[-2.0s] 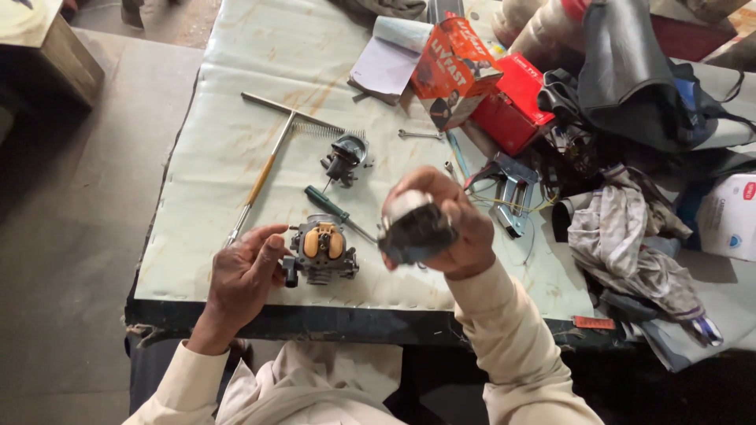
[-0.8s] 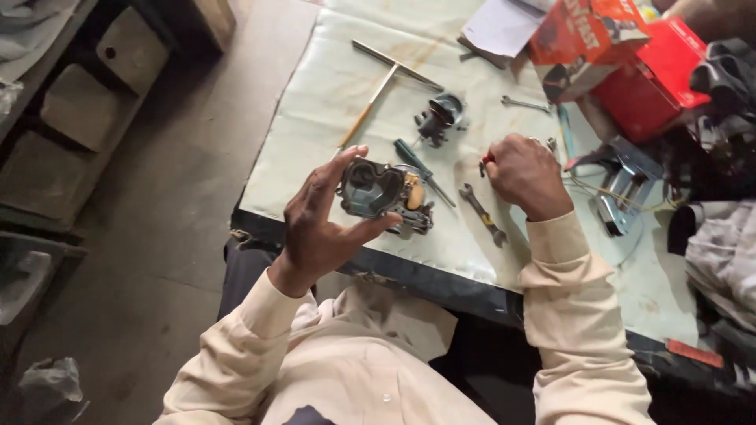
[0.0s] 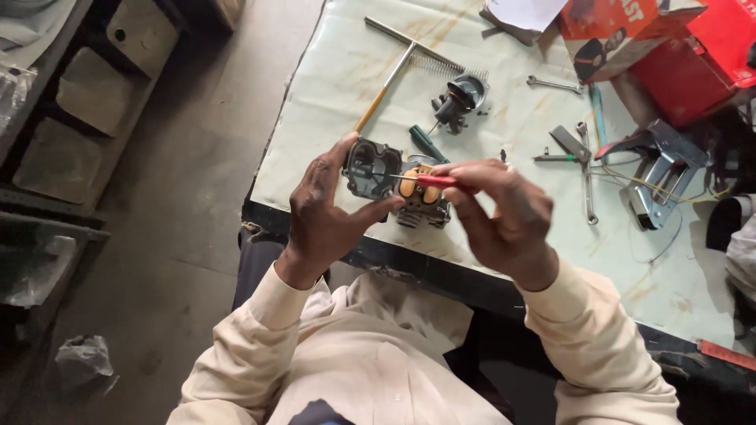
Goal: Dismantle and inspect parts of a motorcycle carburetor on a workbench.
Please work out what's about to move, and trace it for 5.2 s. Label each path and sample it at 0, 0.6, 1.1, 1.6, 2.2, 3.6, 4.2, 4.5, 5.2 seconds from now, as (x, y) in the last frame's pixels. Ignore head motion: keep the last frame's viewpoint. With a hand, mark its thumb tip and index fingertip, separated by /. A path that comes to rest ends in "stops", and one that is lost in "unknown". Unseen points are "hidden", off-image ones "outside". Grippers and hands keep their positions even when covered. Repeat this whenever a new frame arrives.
metal carburetor float bowl: (372, 169) (379, 176) (368, 167) (344, 154) (325, 172) (496, 135) (420, 171) (410, 178) (403, 185)
carburetor body with yellow floats: (422, 196) (422, 196) (422, 196) (422, 196) (422, 196) (422, 196) (422, 196) (388, 201) (400, 197)
red-handled screwdriver: (428, 179) (427, 183) (525, 107) (546, 104) (533, 116) hidden (539, 104) stops
left hand: (400, 199)/(350, 133) (400, 206)/(361, 141) (391, 201)/(350, 133) (363, 182)/(331, 126) (298, 178)/(328, 134) (490, 135)/(477, 93) (380, 188)/(371, 144) (391, 211)/(384, 150) (396, 220)/(394, 140)
right hand: (450, 184)/(460, 170) (438, 190)/(453, 178) (552, 101)/(567, 89) (551, 93)/(560, 82) (511, 121)/(523, 96) (503, 179)/(508, 109) (432, 197)/(427, 141) (423, 204)/(417, 150) (497, 122)/(503, 102)

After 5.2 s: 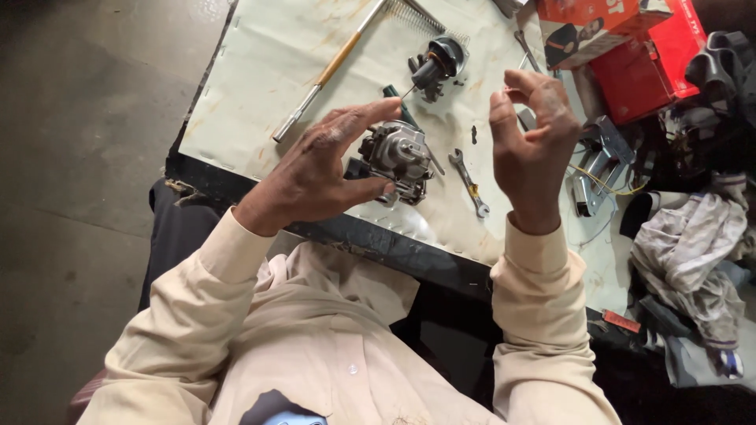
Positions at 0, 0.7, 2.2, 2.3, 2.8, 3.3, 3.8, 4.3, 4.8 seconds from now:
small metal screw: hidden hidden (531, 124) (531, 124) (517, 137) (475, 120) (469, 127) hidden hidden
left hand: (387, 190)/(397, 101) (389, 188)/(372, 116) (428, 5)/outside (427, 8)/outside (426, 12)/(422, 1) (428, 15)/(425, 0) (431, 17)/(427, 2) (429, 16)/(425, 2) (378, 9)/outside
right hand: (499, 97)/(506, 75) (501, 90)/(500, 86) (459, 115)/(463, 106) (461, 116)/(463, 105) (528, 121)/(531, 122) (475, 125)/(474, 116) (472, 133)/(470, 125) (460, 135)/(460, 130) (466, 135)/(464, 125)

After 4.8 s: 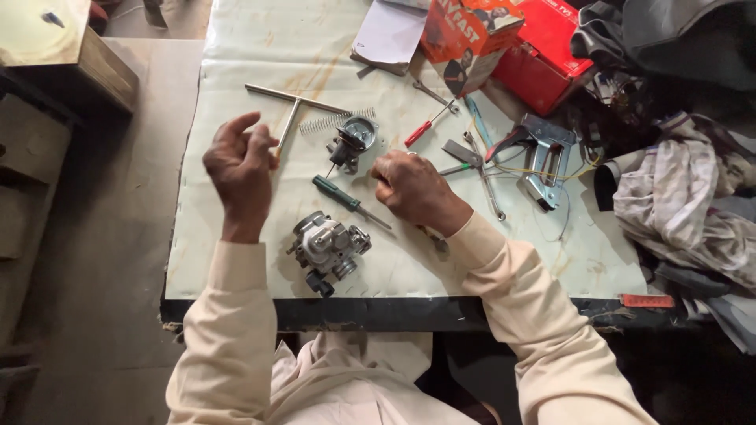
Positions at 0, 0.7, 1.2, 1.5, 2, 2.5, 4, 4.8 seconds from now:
small metal screw: hidden hidden hidden hidden (290, 222) (308, 228) hidden hidden
left hand: (264, 128)/(261, 116) (369, 166)/(373, 158) (368, 163)/(364, 156) (352, 161)/(350, 154) (275, 222)/(277, 212) (288, 238)/(292, 228) (275, 235)/(271, 221) (327, 277)/(253, 207)
right hand: (381, 185)/(378, 178) (387, 152)/(379, 152) (387, 155)/(378, 156) (382, 153)/(373, 152) (373, 158)/(372, 151) (373, 155)/(369, 153) (328, 249)/(320, 241) (365, 180)/(365, 175)

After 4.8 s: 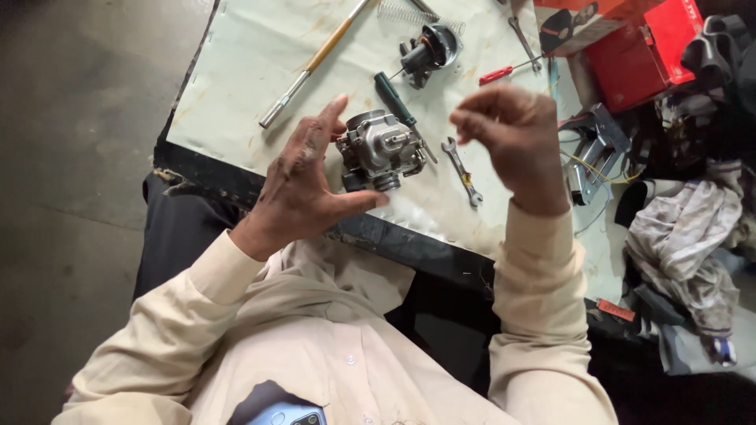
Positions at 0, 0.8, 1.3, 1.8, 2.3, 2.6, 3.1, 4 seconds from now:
carburetor body with yellow floats: (382, 153) (370, 158) (370, 160) (371, 159) (370, 165) stops
red-handled screwdriver: (506, 71) (506, 71) (506, 71) (506, 71) (481, 89) (502, 77) (467, 123) (459, 120)
left hand: (381, 206)/(341, 97) (350, 155)/(342, 123) (349, 159)/(340, 127) (351, 160)/(341, 127) (359, 175)/(348, 131) (361, 179)/(346, 128) stops
right hand: (454, 117)/(457, 111) (444, 140)/(431, 129) (433, 142)/(423, 139) (432, 131)/(428, 134) (491, 94)/(483, 88) (505, 70)/(537, 34) (469, 130)/(515, 91) (456, 125)/(509, 73)

